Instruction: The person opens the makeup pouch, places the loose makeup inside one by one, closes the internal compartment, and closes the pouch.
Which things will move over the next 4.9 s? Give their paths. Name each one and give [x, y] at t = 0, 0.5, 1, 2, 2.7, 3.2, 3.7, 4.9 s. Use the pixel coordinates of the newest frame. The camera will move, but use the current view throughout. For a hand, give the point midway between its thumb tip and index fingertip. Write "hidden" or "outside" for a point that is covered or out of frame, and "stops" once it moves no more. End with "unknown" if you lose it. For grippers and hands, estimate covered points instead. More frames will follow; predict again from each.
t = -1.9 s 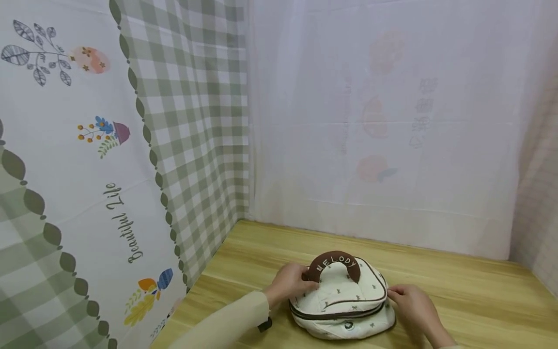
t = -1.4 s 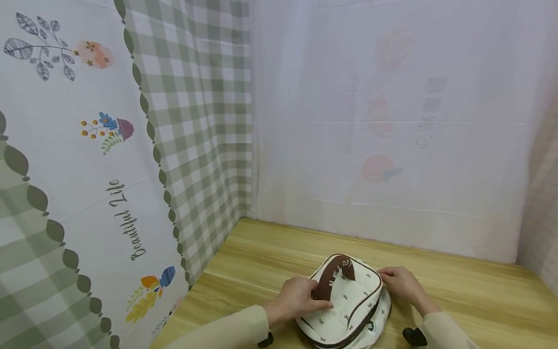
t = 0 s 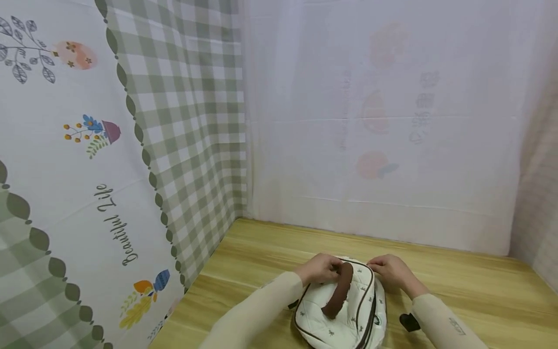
white makeup pouch with brown handle: [342, 305] [341, 306] [341, 305] [342, 305] [342, 304] [345, 298] [344, 295] [346, 293]
left hand: [349, 279] [345, 277] [342, 277] [342, 276] [341, 274] [326, 271] [318, 279] [330, 284]
right hand: [374, 270] [373, 271] [379, 275] [384, 321] unknown

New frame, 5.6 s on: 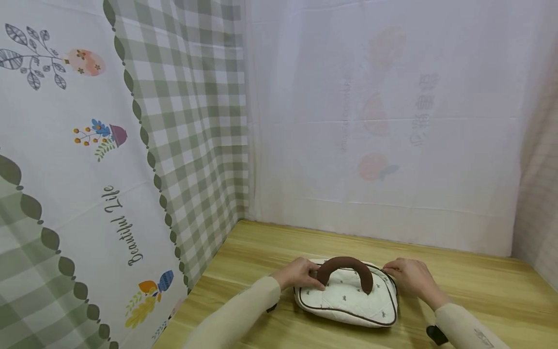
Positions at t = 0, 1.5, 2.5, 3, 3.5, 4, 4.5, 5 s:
left hand: [332, 288] [332, 286] [331, 285] [328, 282] [327, 281] [327, 283] [329, 283] [328, 264]
right hand: [392, 274] [416, 316] unknown

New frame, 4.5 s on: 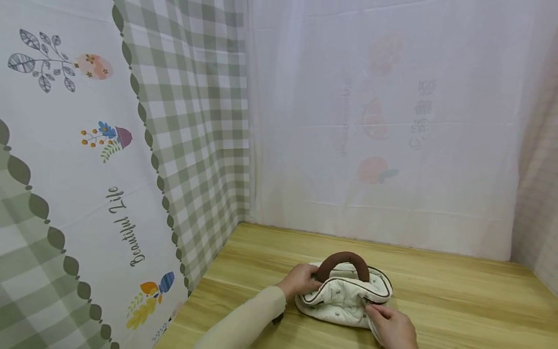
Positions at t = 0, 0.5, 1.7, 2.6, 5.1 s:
left hand: [329, 286] [328, 267] [314, 271] [317, 294] [315, 262]
right hand: [374, 308] [400, 310] [399, 302] [386, 259] [399, 311]

